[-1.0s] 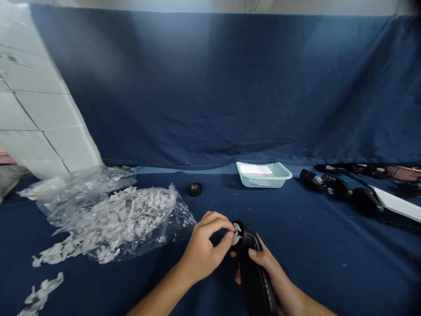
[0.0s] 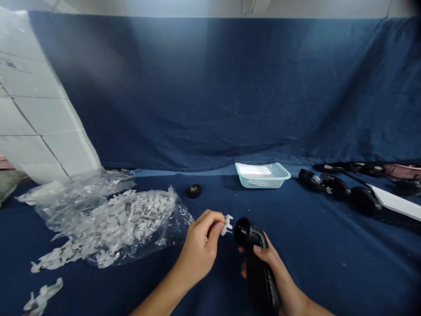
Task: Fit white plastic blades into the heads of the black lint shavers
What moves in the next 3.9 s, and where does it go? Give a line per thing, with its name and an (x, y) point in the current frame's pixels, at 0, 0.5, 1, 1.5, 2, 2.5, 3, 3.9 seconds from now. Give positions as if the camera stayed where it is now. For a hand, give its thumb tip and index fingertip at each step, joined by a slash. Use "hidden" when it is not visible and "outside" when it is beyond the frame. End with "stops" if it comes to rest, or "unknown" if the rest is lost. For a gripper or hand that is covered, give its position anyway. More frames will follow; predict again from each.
black lint shaver: (259, 268) (259, 273) (257, 275) (253, 269) (256, 275) (257, 258) (257, 249) (256, 262)
white plastic blade: (227, 225) (234, 231) (238, 237) (236, 240) (237, 236) (234, 228) (216, 213) (233, 230)
left hand: (220, 221)/(223, 230) (228, 229)/(233, 238) (233, 236)/(239, 245) (231, 237)/(238, 248) (232, 233)/(238, 243) (228, 225)/(234, 232) (214, 213)/(219, 219) (228, 227)/(235, 234)
right hand: (255, 240)/(247, 230) (252, 245)/(245, 229) (251, 251)/(244, 232) (248, 257)/(243, 233) (248, 252)/(241, 233) (252, 228)/(234, 248) (257, 226)/(239, 242) (251, 230)/(232, 253)

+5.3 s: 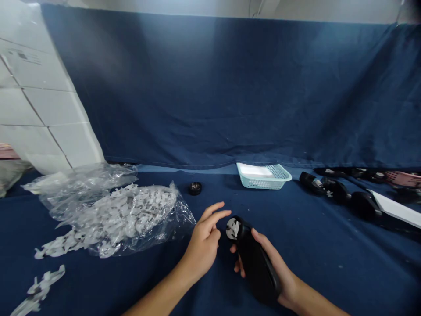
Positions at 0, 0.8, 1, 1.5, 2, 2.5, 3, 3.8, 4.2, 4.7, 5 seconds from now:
black lint shaver: (255, 261) (256, 263) (256, 262) (246, 249) (242, 249) (244, 255) (244, 257) (239, 255) (240, 256) (244, 261) (243, 262)
white plastic blade: (232, 229) (233, 230) (233, 229) (235, 220) (235, 224) (234, 223) (233, 225) (227, 223) (229, 224) stops
round black cap with metal mesh: (195, 187) (195, 187) (195, 187) (195, 187) (195, 187) (195, 187) (195, 187) (197, 184) (202, 191) (202, 222) (200, 224)
left hand: (218, 233)/(233, 217) (218, 234)/(237, 229) (219, 230)/(235, 226) (233, 228)/(233, 208) (234, 233)/(237, 224) (224, 215)/(233, 222) (223, 222)/(231, 228) (204, 185)/(198, 179) (206, 192)/(208, 187) (202, 208)/(207, 212) (211, 212)/(210, 215)
right hand: (251, 228)/(232, 249) (251, 230)/(232, 250) (252, 229)/(232, 249) (250, 228)/(228, 237) (247, 230)/(230, 242) (247, 231)/(228, 242) (245, 232)/(227, 242) (240, 228)/(221, 264) (243, 229)/(226, 248) (245, 233)/(226, 246) (244, 233)/(225, 248)

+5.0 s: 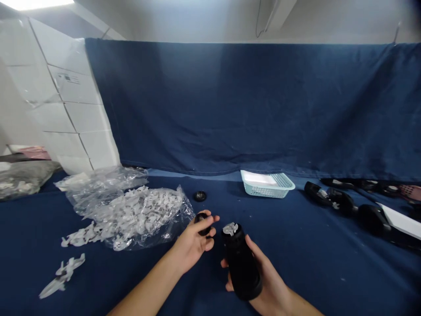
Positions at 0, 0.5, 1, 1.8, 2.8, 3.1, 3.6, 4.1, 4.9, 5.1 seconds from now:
black lint shaver: (241, 263) (237, 273) (232, 278) (236, 262) (239, 257) (251, 248) (252, 266) (251, 269) (250, 268) (250, 265)
round black cap with metal mesh: (203, 224) (212, 228) (222, 235) hidden hidden (230, 235) (230, 238) stops
left hand: (213, 214)/(212, 217) (222, 221)/(227, 223) (224, 231)/(230, 231) (218, 221)/(236, 237) (221, 223)/(243, 248) (233, 238)/(235, 221) (238, 256)/(237, 225) (238, 254)/(235, 226) (242, 258)/(234, 226) (240, 255)/(234, 225)
right hand: (244, 236)/(225, 249) (239, 241)/(220, 258) (238, 251)/(226, 243) (239, 273)/(232, 249) (246, 270)/(237, 247) (251, 251)/(256, 226) (250, 242)/(246, 230) (249, 238)/(243, 231) (249, 240)/(242, 231) (247, 239)/(241, 228)

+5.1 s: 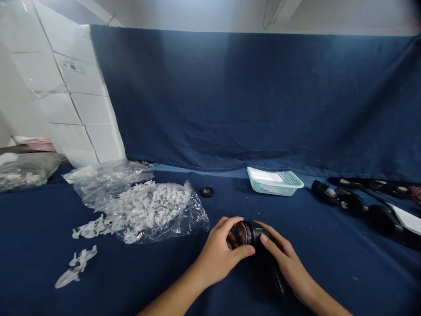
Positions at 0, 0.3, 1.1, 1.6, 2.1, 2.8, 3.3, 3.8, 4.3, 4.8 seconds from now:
black lint shaver: (264, 260) (262, 261) (252, 253) (254, 261) (256, 262) (256, 259) (263, 265) stops
left hand: (254, 251)/(246, 221) (250, 244)/(245, 225) (244, 241)/(241, 226) (245, 243)/(239, 224) (245, 240)/(241, 221) (246, 235)/(242, 231) (249, 258)/(247, 224) (246, 250)/(239, 220) (243, 242)/(239, 226) (245, 240)/(237, 222)
right hand: (261, 234)/(253, 224) (261, 239)/(254, 221) outside/(222, 282) (261, 236)/(252, 225) (260, 241)/(254, 226) (260, 259)/(260, 235) (258, 237)/(254, 230) (259, 237)/(255, 230) (257, 238)/(252, 232) (259, 237)/(256, 229)

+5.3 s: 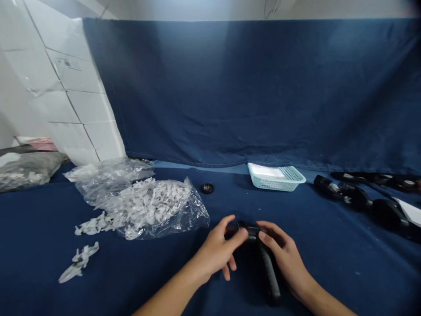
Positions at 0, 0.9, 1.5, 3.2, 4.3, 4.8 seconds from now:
black lint shaver: (262, 259) (264, 260) (264, 261) (276, 299) (258, 241) (248, 207)
round black cap with metal mesh: (239, 230) (239, 231) (240, 232) (251, 271) (263, 214) (243, 207)
left hand: (249, 241)/(238, 214) (248, 235)/(243, 226) (251, 242)/(244, 226) outside/(272, 267) (235, 221)/(235, 222) (233, 229)/(235, 231)

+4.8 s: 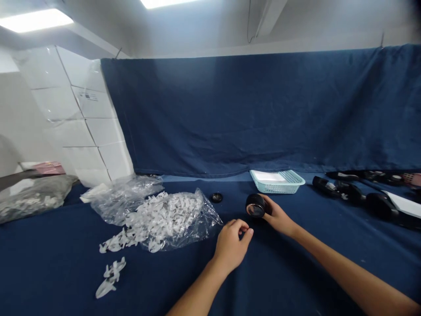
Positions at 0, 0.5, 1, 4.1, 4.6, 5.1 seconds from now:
black lint shaver: (259, 209) (258, 205) (258, 208) (308, 244) (287, 232) (287, 232)
round black cap with metal mesh: (255, 210) (255, 199) (250, 193) hidden hidden hidden
right hand: (256, 211)/(254, 195) (257, 202)/(256, 194) (259, 199)/(258, 196) (299, 245)/(287, 238) (286, 215)/(277, 213) unknown

